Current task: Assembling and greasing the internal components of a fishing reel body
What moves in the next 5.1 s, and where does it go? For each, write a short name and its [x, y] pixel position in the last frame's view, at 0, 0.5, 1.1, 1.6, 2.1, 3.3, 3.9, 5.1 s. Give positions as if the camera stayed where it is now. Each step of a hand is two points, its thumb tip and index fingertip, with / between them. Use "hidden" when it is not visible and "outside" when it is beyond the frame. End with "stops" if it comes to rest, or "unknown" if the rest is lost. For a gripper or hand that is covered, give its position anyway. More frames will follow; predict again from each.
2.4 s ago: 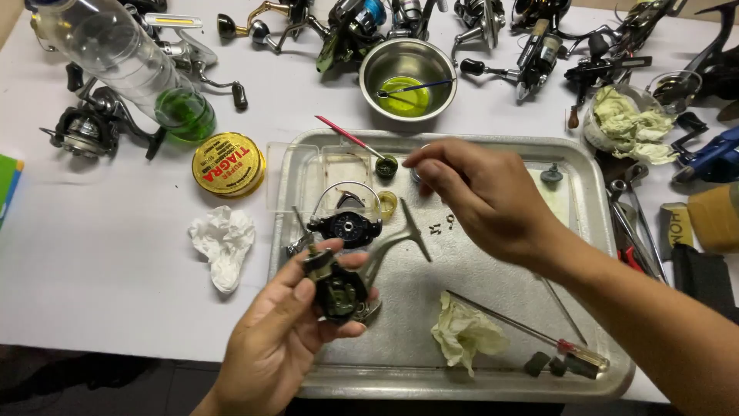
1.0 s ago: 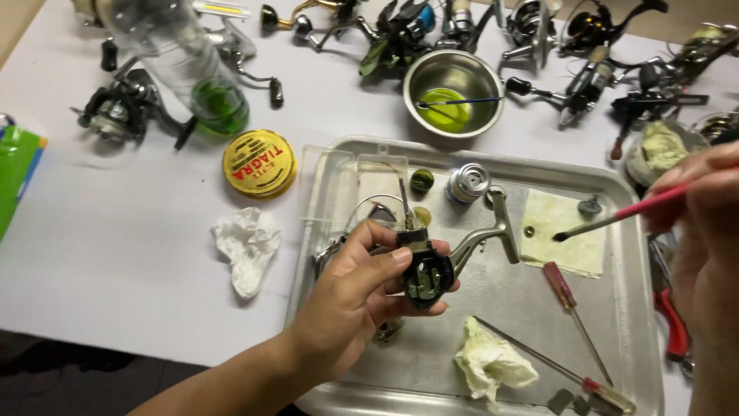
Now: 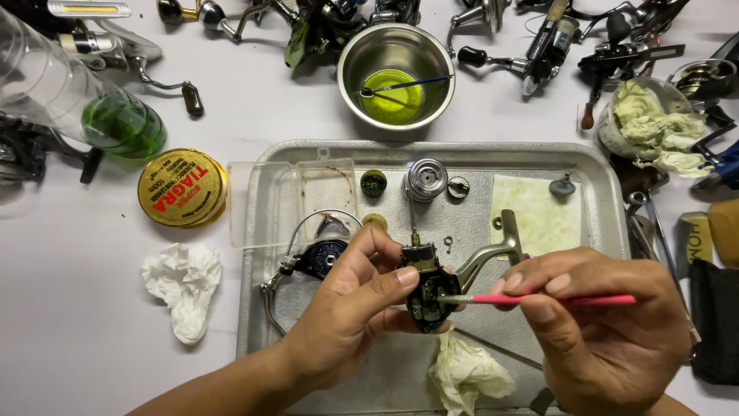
black fishing reel body with silver foot: [432, 292] [431, 292] [430, 290] [430, 291] [430, 289] [469, 312] [459, 320] [462, 315]
pink-handled small brush: [531, 299] [527, 327] [540, 320] [493, 306] [508, 318] outside outside outside
left hand: [414, 273]/[394, 266] [414, 272]/[393, 267] [412, 272]/[392, 267] [414, 273]/[393, 270] [411, 272]/[393, 267] [465, 294]/[453, 290] [453, 302]/[442, 298] [419, 292]/[444, 327]
right hand: [531, 298]/[562, 289] [533, 329]/[551, 321] [540, 322]/[557, 313] [543, 330]/[534, 322] [563, 354]/[565, 344] outside outside outside

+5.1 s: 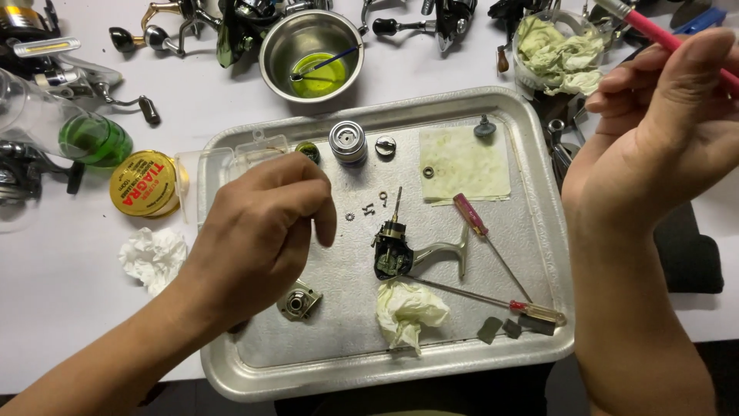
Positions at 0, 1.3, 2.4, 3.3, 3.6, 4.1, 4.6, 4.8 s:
pink-handled small brush: [663, 37] [686, 34] [733, 19] [593, 20] [424, 126] [409, 161] [386, 191] [418, 125]
grey drive gear with shaft: [485, 129] [485, 129] [485, 129] [440, 154] [389, 184] [384, 197] [361, 218] [310, 228]
left hand: [295, 212]/[319, 238] [409, 181]/[410, 189] [489, 104]/[486, 106] [430, 140]/[440, 148] [373, 167]/[388, 171] [353, 214]/[357, 199] [359, 229]/[366, 236] [302, 241]/[314, 234]
right hand: [705, 46]/[665, 61] [729, 42]/[711, 57] outside [578, 96]/[570, 83] [411, 181]/[407, 157] [397, 203]/[399, 193] [379, 226]/[377, 211] [402, 218]/[407, 165]

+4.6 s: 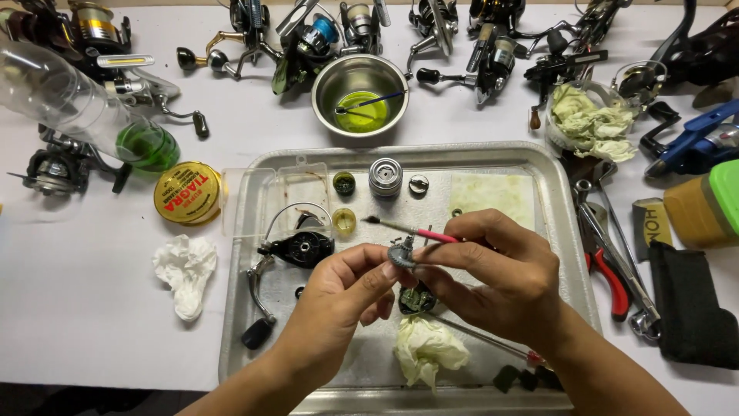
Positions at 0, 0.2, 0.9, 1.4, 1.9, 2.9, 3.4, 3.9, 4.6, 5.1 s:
pink-handled small brush: [434, 236] [470, 179] [402, 165] [354, 158] [349, 159] [357, 158] [352, 155] [414, 131] [525, 211] [489, 266]
grey drive gear with shaft: [402, 255] [347, 258] [331, 294] [326, 296] [329, 296] [330, 295] [329, 293] [336, 291] [387, 242] [387, 244]
left hand: [399, 266]/[403, 273] [342, 270]/[352, 265] [323, 301]/[327, 299] [316, 302]/[323, 299] [320, 303]/[326, 298] [318, 301]/[326, 298] [317, 299]/[325, 299] [325, 298]/[333, 296] [378, 246]/[375, 238] [379, 243]/[374, 243]
right hand: [425, 268]/[423, 253] [446, 263]/[455, 213] [395, 173]/[393, 164] [337, 171]/[333, 164] [338, 174]/[333, 168] [342, 166]/[335, 164] [336, 166]/[342, 157] [431, 117]/[438, 124] [539, 214]/[555, 209] [488, 265]/[511, 260]

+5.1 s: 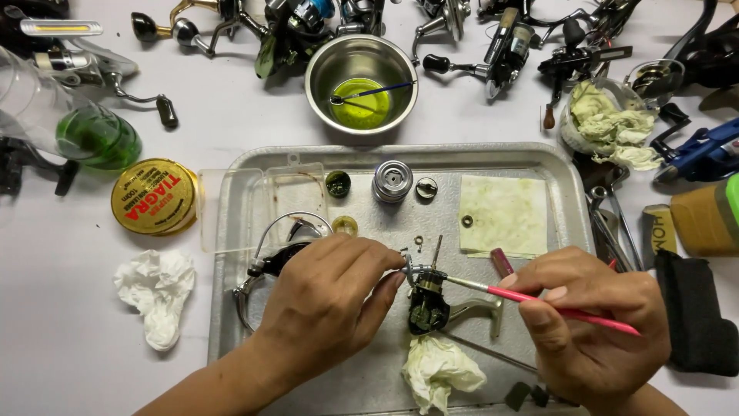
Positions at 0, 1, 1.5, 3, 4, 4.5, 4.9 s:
pink-handled small brush: [533, 300] [518, 311] [531, 295] [520, 274] [524, 275] [524, 274] [532, 282]
grey drive gear with shaft: [411, 269] [414, 279] [417, 283] [418, 296] stops
left hand: [403, 270]/[396, 268] [405, 277]/[401, 274] [408, 281]/[404, 275] [407, 293]/[408, 285] [411, 294]/[409, 289] stops
right hand: [531, 298]/[561, 296] [513, 308]/[529, 307] [524, 293]/[554, 287] [513, 280]/[537, 258] [518, 280]/[538, 258] [516, 280]/[539, 260] [524, 287]/[551, 272]

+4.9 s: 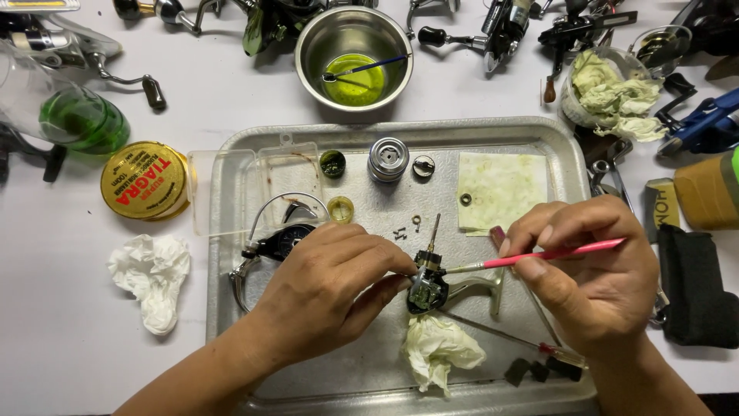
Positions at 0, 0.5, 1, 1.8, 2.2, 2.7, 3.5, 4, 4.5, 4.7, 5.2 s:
pink-handled small brush: [531, 257] [533, 269] [530, 252] [507, 243] [507, 242] [506, 245] [514, 250] [509, 251] [501, 245] [501, 254] [509, 257]
grey drive gear with shaft: [417, 276] [417, 278] [407, 258] [403, 258] [405, 268] [408, 273] [401, 274] [403, 278] stops
left hand: [410, 275]/[409, 270] [409, 275]/[403, 270] [398, 259]/[389, 262] [392, 255]/[385, 263] [392, 262]/[390, 269] [398, 268]/[393, 273] [390, 263]/[383, 278] [394, 268]/[385, 281] [398, 271]/[386, 281] stops
right hand: [523, 262]/[551, 245] [526, 267]/[549, 257] [518, 260]/[555, 247] [503, 253]/[533, 232] [516, 252]/[542, 234] [514, 252]/[538, 237] [520, 258]/[546, 239] [519, 259]/[541, 243] [507, 245]/[535, 228] [500, 253]/[527, 237] [502, 250]/[534, 245]

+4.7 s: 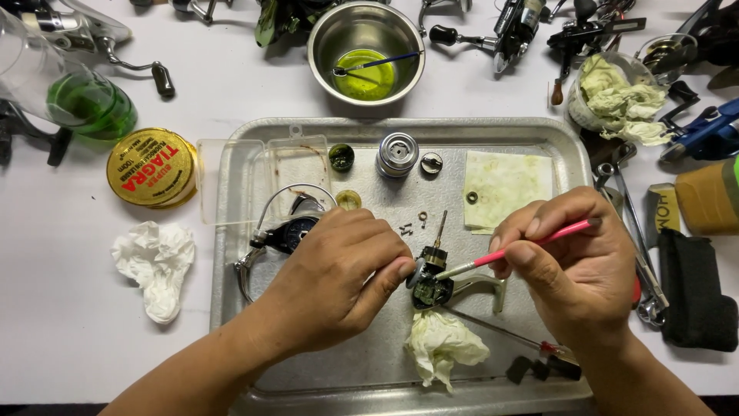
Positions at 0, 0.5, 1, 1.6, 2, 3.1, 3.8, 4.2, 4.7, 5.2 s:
pink-handled small brush: [513, 250] [520, 253] [484, 186] [374, 158] [380, 135] [489, 230] [486, 253] [498, 239] [503, 241] [519, 232]
grey drive gear with shaft: [415, 273] [415, 273] [314, 188] [303, 181] [309, 182] [375, 235] [375, 236] [382, 239] [388, 241] [392, 243]
left hand: [412, 263]/[398, 271] [414, 263]/[396, 276] [287, 183]/[310, 215] [274, 175]/[300, 204] [283, 176]/[304, 208] [360, 218]/[342, 259] [361, 221]/[351, 256] [370, 225]/[361, 248] [376, 232]/[371, 246] [382, 235]/[379, 241]
right hand: [512, 248]/[538, 233] [513, 246]/[545, 241] [474, 201]/[482, 187] [350, 155]/[353, 154] [370, 142]/[375, 136] [491, 232]/[520, 224] [481, 255]/[517, 250] [498, 239]/[536, 236] [500, 242]/[538, 236] [524, 230]/[561, 224]

